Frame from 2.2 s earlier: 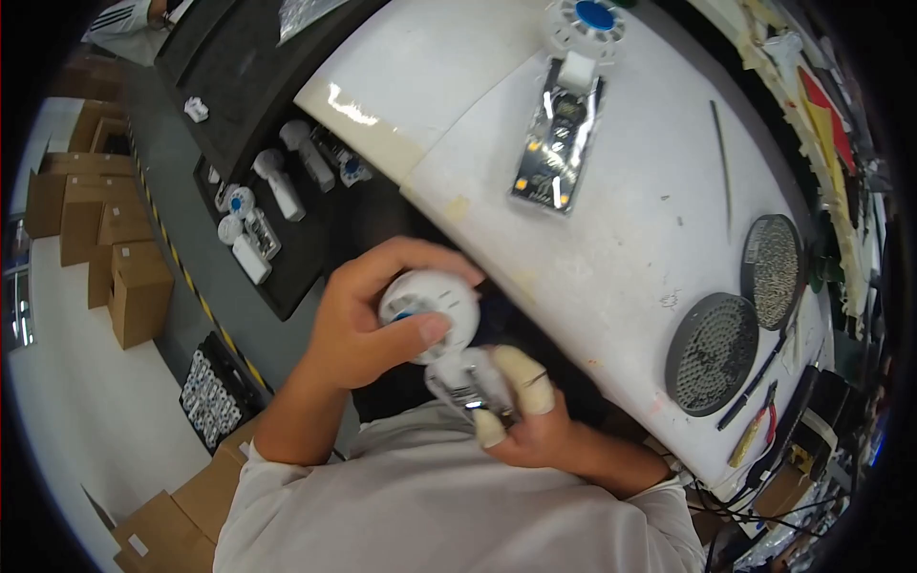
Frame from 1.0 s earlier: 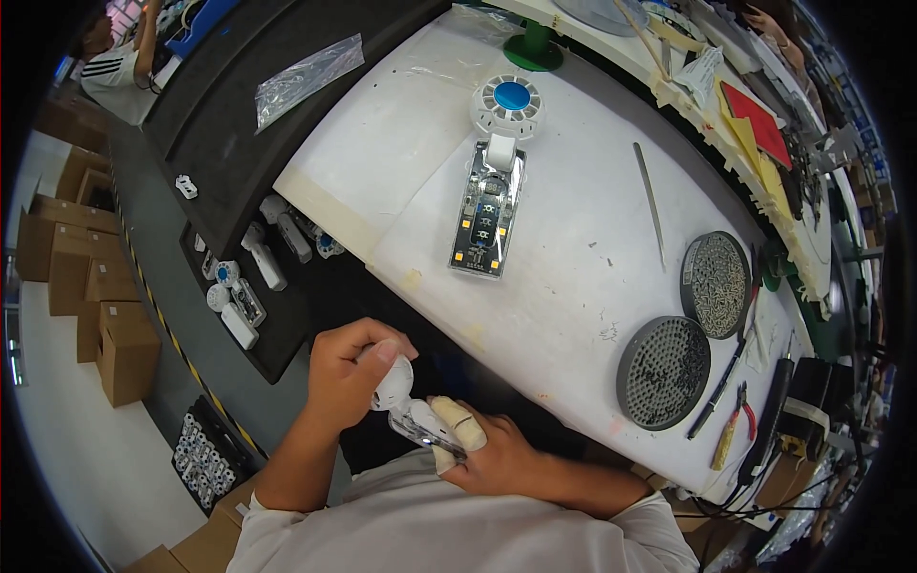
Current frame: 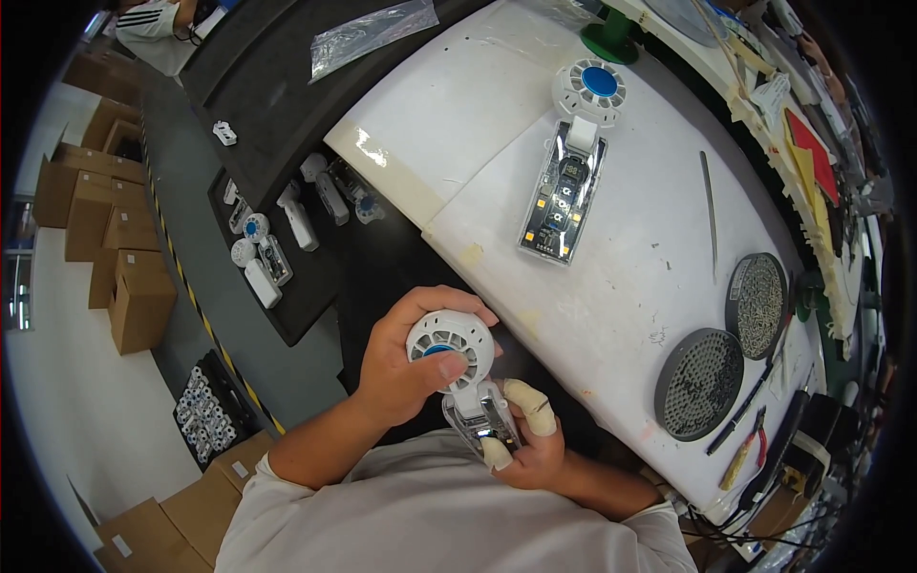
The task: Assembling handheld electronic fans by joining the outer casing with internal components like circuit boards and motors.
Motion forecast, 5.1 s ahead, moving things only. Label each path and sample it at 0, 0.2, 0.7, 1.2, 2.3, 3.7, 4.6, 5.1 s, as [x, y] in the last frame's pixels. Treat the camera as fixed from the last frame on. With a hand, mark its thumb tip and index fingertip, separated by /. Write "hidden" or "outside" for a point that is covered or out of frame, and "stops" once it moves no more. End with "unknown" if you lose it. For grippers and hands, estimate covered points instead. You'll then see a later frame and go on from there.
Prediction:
white handheld fan with blue center: [464, 384] [465, 384] [471, 395] [473, 401] [470, 397] [466, 390] stops
left hand: [460, 362]/[473, 307] [460, 361]/[473, 307] [396, 344]/[474, 311] [406, 360]/[477, 317] [468, 378]/[474, 318] [464, 354]/[470, 306] [459, 336]/[469, 298] unknown
right hand: [478, 444]/[501, 384] [478, 444]/[501, 385] [483, 453]/[506, 389] [486, 462]/[507, 395] [482, 447]/[503, 391] [493, 447]/[505, 379] stops

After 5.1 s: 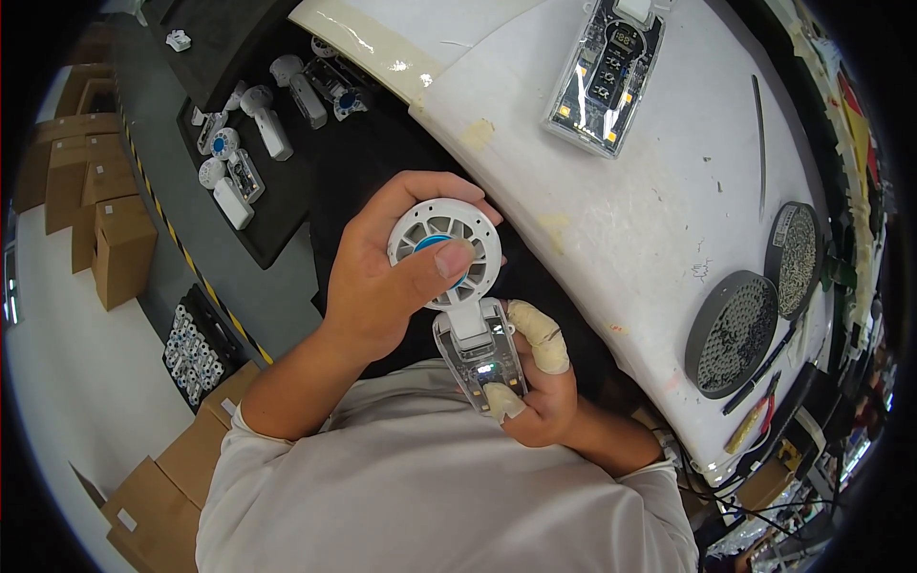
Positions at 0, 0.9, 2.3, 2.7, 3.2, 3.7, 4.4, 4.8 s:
white handheld fan with blue center: [463, 308] [459, 311] [603, 367] [680, 371] [821, 388] [854, 318] [842, 311] [846, 317]
white handheld fan with blue center: [622, 36] [622, 36] [655, 188] [603, 155] [758, 145] [832, 166] [816, 183] [810, 192]
right hand: [492, 386]/[505, 303] [498, 405]/[496, 307] [578, 437]/[585, 350] [644, 458]/[689, 337] [746, 482]/[841, 365] [813, 375]/[864, 321] [802, 370]/[856, 319] [821, 368]/[852, 322]

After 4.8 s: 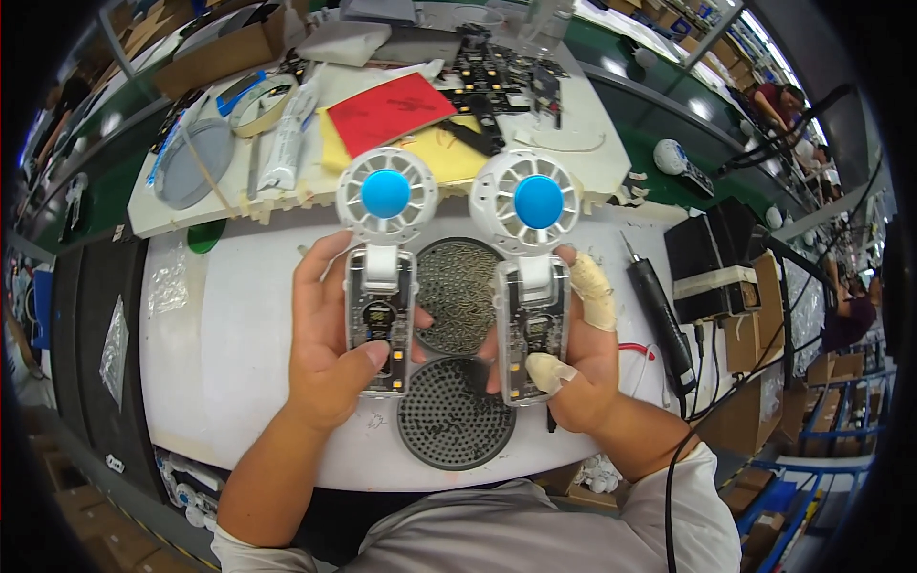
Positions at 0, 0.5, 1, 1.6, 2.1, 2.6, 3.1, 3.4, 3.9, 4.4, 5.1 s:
white handheld fan with blue center: [533, 272] [525, 287] [521, 290] [555, 311] [595, 335] [578, 341] [566, 335] [562, 328] [555, 326] [567, 316] [579, 308]
white handheld fan with blue center: [381, 272] [385, 273] [389, 274] [383, 279] [381, 279] [364, 278] [366, 276] [366, 277] [361, 272] [369, 285] [384, 296]
left hand: [389, 346]/[345, 227] [392, 349]/[360, 238] [393, 355]/[361, 244] [387, 369]/[355, 250] [384, 370]/[352, 252] [377, 370]/[332, 244] [375, 366]/[326, 233] [377, 363]/[326, 235] [382, 366]/[320, 233] [387, 377]/[325, 241] [385, 392]/[333, 248]
right hand: [533, 362]/[567, 242] [523, 370]/[565, 247] [517, 375]/[565, 254] [536, 398]/[609, 279] [545, 428]/[576, 307] [535, 424]/[517, 321] [534, 415]/[569, 308] [531, 413]/[597, 301] [532, 411]/[630, 310] [535, 411]/[633, 300] [546, 396]/[627, 289]

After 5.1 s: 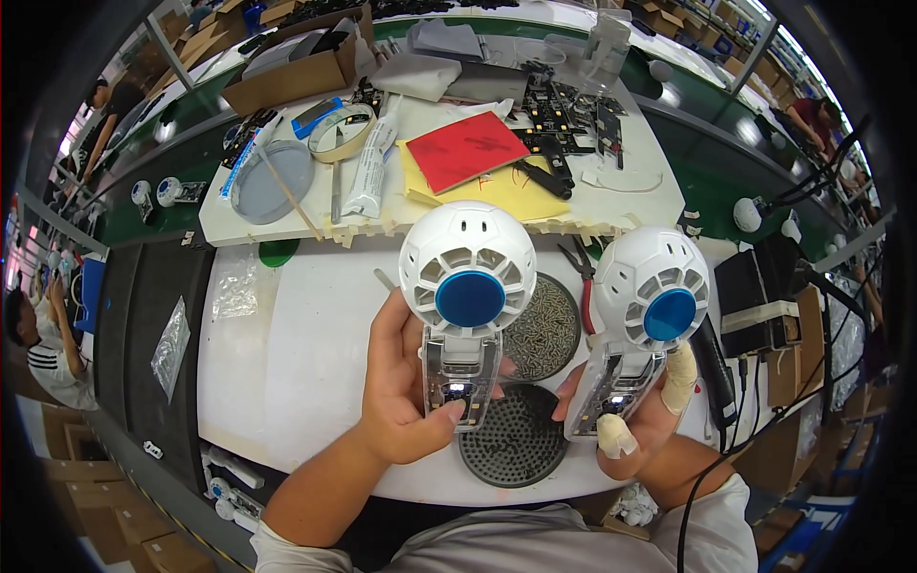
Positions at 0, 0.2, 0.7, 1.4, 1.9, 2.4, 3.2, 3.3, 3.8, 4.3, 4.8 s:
white handheld fan with blue center: [635, 341] [638, 341] [618, 361] [661, 450] [709, 508] [736, 508] [742, 490] [741, 491] [747, 487] [591, 378] [629, 395]
white handheld fan with blue center: [464, 324] [465, 326] [434, 347] [416, 411] [360, 496] [339, 495] [402, 459] [402, 459] [319, 462] [432, 349] [322, 423]
left hand: [454, 410]/[415, 275] [455, 412]/[412, 277] [454, 426]/[413, 311] [456, 434]/[443, 361] [454, 483]/[405, 426] [450, 514]/[366, 449] [424, 531]/[309, 497] [421, 529]/[312, 498] [430, 479]/[343, 421] [464, 373]/[458, 323] [341, 441]/[335, 369]
right hand: [599, 421]/[678, 325] [599, 424]/[682, 323] [576, 440]/[638, 345] [606, 449]/[589, 393] [671, 480]/[636, 439] [696, 506]/[690, 440] [656, 516]/[767, 467] [655, 515]/[759, 474] [667, 515]/[742, 445] [586, 403]/[566, 350] [621, 417]/[586, 337]

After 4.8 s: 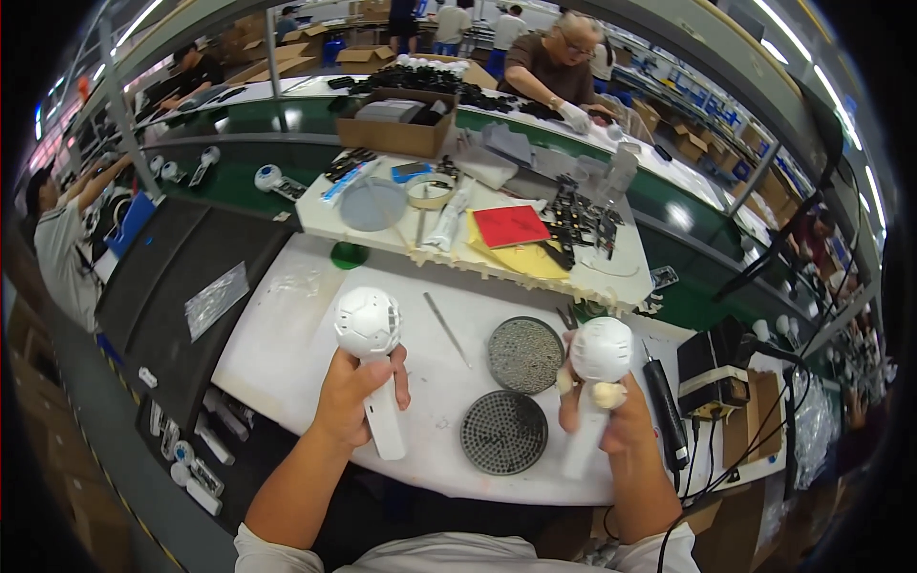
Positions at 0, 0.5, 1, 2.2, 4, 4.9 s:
white handheld fan with blue center: [595, 390] [559, 387] [795, 385] [608, 394] [749, 425] outside
white handheld fan with blue center: [375, 370] [270, 412] [115, 531] [212, 489] [288, 511] [296, 503]
left hand: [390, 382]/[396, 336] [284, 444]/[237, 366] [234, 544]/[205, 494] [225, 481]/[196, 451] [267, 488]/[283, 479] [255, 473]/[285, 463]
right hand: [589, 397]/[568, 352] [576, 407]/[598, 344] [626, 442]/[629, 408] [639, 405]/[644, 372] [663, 474]/[666, 449] [480, 435]/[498, 392]

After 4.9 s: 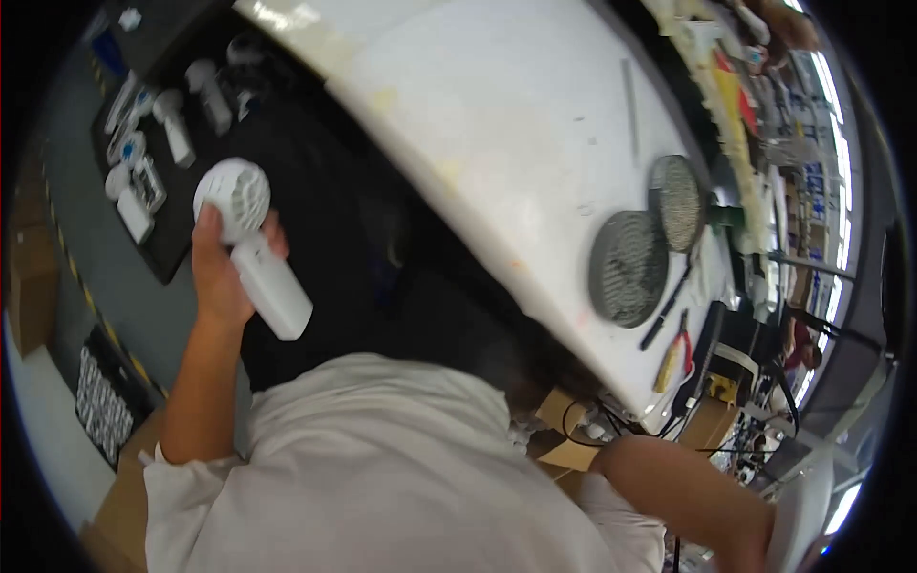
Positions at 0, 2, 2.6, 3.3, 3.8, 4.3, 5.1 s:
white handheld fan with blue center: [800, 516] [759, 378] [726, 461] [788, 359] [752, 389] [758, 355] [702, 314]
white handheld fan with blue center: [251, 246] hidden hidden [132, 275] [157, 291] [180, 243] [209, 196]
right hand: [710, 260]/[723, 218] [749, 358]/[772, 323] [754, 431]/[759, 384] [772, 389]/[783, 352] [778, 387]/[778, 335] [737, 347]/[769, 323] [665, 298]/[699, 281]

